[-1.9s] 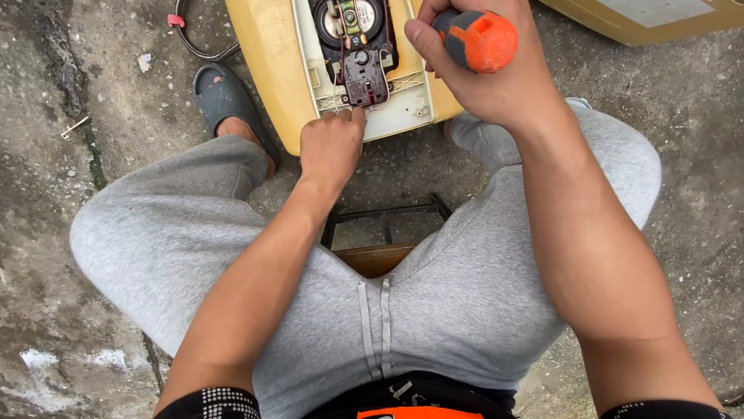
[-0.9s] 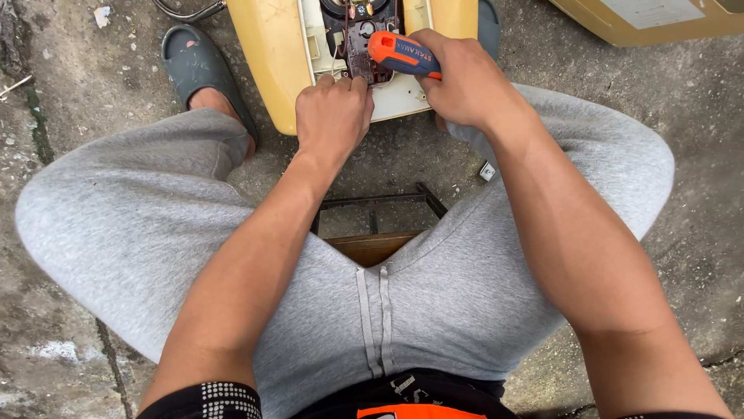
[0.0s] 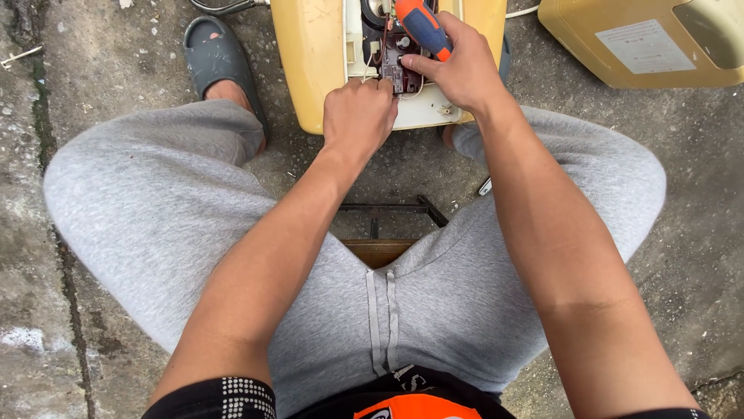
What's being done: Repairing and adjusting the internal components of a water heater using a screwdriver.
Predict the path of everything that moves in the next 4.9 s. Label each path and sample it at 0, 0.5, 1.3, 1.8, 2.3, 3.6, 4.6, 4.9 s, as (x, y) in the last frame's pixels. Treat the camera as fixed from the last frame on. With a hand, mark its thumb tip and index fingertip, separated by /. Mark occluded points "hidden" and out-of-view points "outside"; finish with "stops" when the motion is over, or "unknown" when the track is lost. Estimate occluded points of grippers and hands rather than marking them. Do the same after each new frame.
orange and gray screwdriver: (428, 34) (426, 40) (428, 43) outside (403, 50) (399, 65) (398, 48) (379, 55)
left hand: (389, 101)/(379, 99) (391, 101)/(378, 104) (392, 99)/(376, 98) outside outside (448, 10)/(468, 4) (404, 56)/(420, 42) (393, 53)/(388, 46)
right hand: (405, 60)/(425, 48) (409, 56)/(422, 55) (414, 61)/(411, 27) outside/(552, 3) (392, 72)/(382, 39) (371, 78)/(391, 35) (443, 15)/(429, 28) (352, 98)/(367, 52)

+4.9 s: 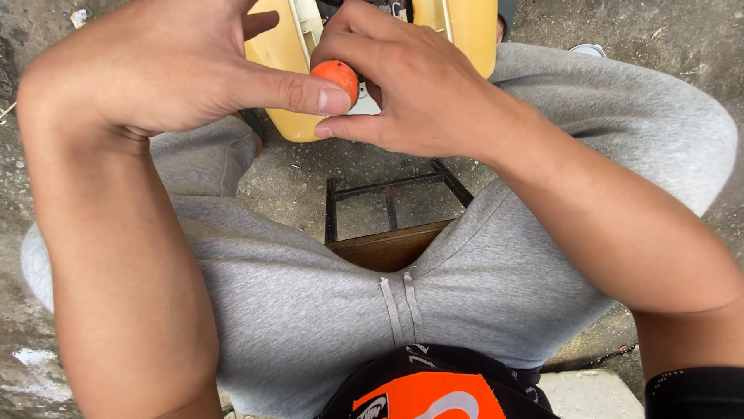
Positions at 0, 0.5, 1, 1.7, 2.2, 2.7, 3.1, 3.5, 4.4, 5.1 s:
orange and gray screwdriver: (335, 85) hidden hidden hidden hidden hidden hidden (366, 166) (351, 135) (352, 127)
left hand: (345, 95)/(341, 75) (462, 109)/outside (522, 76)/outside (507, 70)/(399, 90) (480, 89)/(401, 88) (506, 35)/(455, 62) (404, 225)/(429, 166) (387, 182)/(361, 125) (388, 159)/(369, 165) (369, 126)/(369, 96)
right hand: (319, 134)/(322, 78) (333, 117)/(354, 111) (308, 145)/(319, 139) (374, 184)/(376, 178) (378, 199)/(378, 193) (351, 172)/(348, 159) (349, 154)/(335, 125) (432, 165)/(423, 140) (339, 112)/(375, 98) (351, 123)/(376, 108)

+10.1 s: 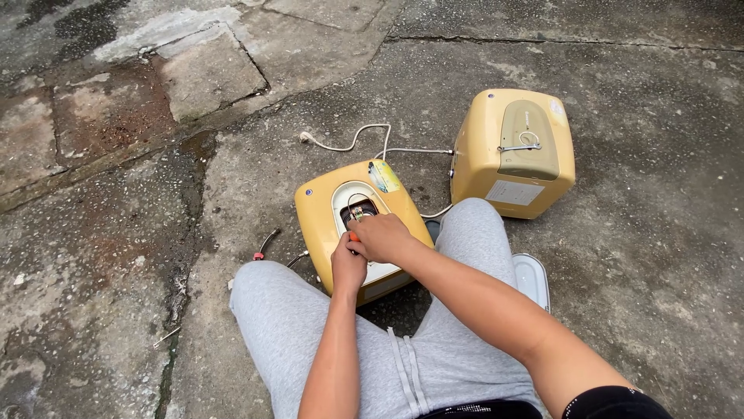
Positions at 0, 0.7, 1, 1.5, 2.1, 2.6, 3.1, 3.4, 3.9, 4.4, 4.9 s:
orange and gray screwdriver: (353, 240) (355, 244) (357, 243) (362, 239) (359, 240) (359, 242) (362, 247) (366, 254) (371, 254) (359, 264) (369, 249)
left hand: (363, 246)/(362, 240) (365, 246)/(364, 239) (369, 254)/(367, 244) (369, 250)/(366, 241) (369, 251)/(364, 234) (370, 254)/(363, 235) (368, 254)/(364, 238) (371, 261)/(366, 243) (375, 263)/(370, 243) (365, 271)/(361, 252) (376, 259)/(370, 237)
right hand: (350, 245)/(359, 235) (355, 243)/(353, 237) (354, 245)/(362, 238) (360, 241)/(368, 238) (359, 246)/(357, 236) (357, 247)/(361, 238) (357, 252)/(361, 241) (361, 259)/(364, 246) (365, 259)/(366, 244) (352, 271)/(355, 254) (364, 254)/(365, 242)

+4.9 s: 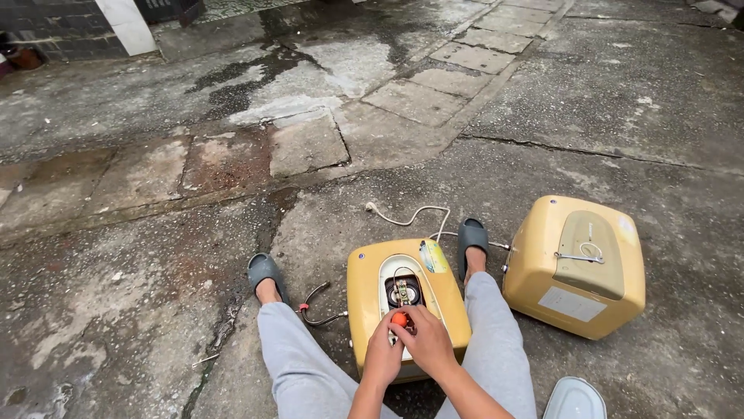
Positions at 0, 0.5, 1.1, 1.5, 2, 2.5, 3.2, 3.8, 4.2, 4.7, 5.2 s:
orange and gray screwdriver: (399, 321) (403, 312) (401, 307) (401, 308) (393, 310) (394, 308) (395, 304) (393, 307) (395, 308) (397, 309) (401, 305)
right hand: (393, 324)/(397, 313) (397, 315)/(403, 309) (394, 311)/(403, 297) (403, 313)/(398, 305) (394, 317)/(382, 299) (393, 312)/(394, 307) (390, 311)/(401, 303) (389, 310)/(402, 304) (388, 308)/(401, 303) (396, 311)/(394, 305) (406, 307)/(394, 304)

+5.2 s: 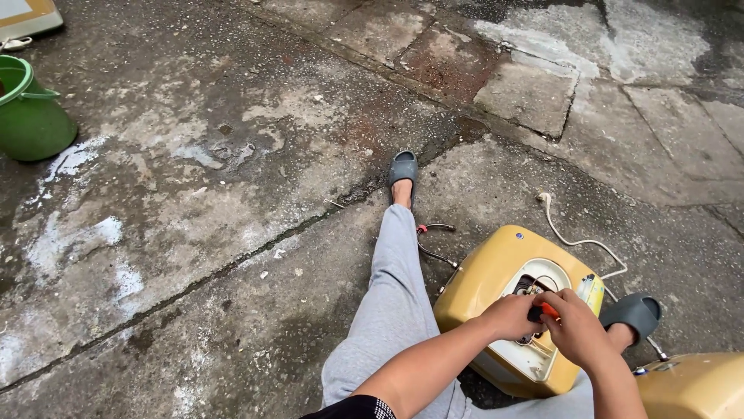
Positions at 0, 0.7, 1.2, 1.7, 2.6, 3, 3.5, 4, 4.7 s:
orange and gray screwdriver: (544, 311) (534, 309) (532, 309) (538, 306) (531, 307) (538, 308) (535, 303) (533, 299) (529, 301)
left hand: (543, 325)/(543, 314) (531, 327)/(533, 311) (527, 320)/(530, 308) (529, 323)/(537, 311) (526, 324)/(529, 312) (531, 323)/(538, 305) (523, 321)/(531, 306) (536, 317)/(530, 299) (538, 315)/(539, 292)
right hand: (547, 317)/(536, 303) (540, 310)/(533, 309) (543, 315)/(535, 300) (531, 310)/(547, 300) (528, 315)/(541, 307) (541, 313)/(542, 296) (529, 306)/(549, 283) (538, 304)/(542, 288) (495, 314)/(499, 315)

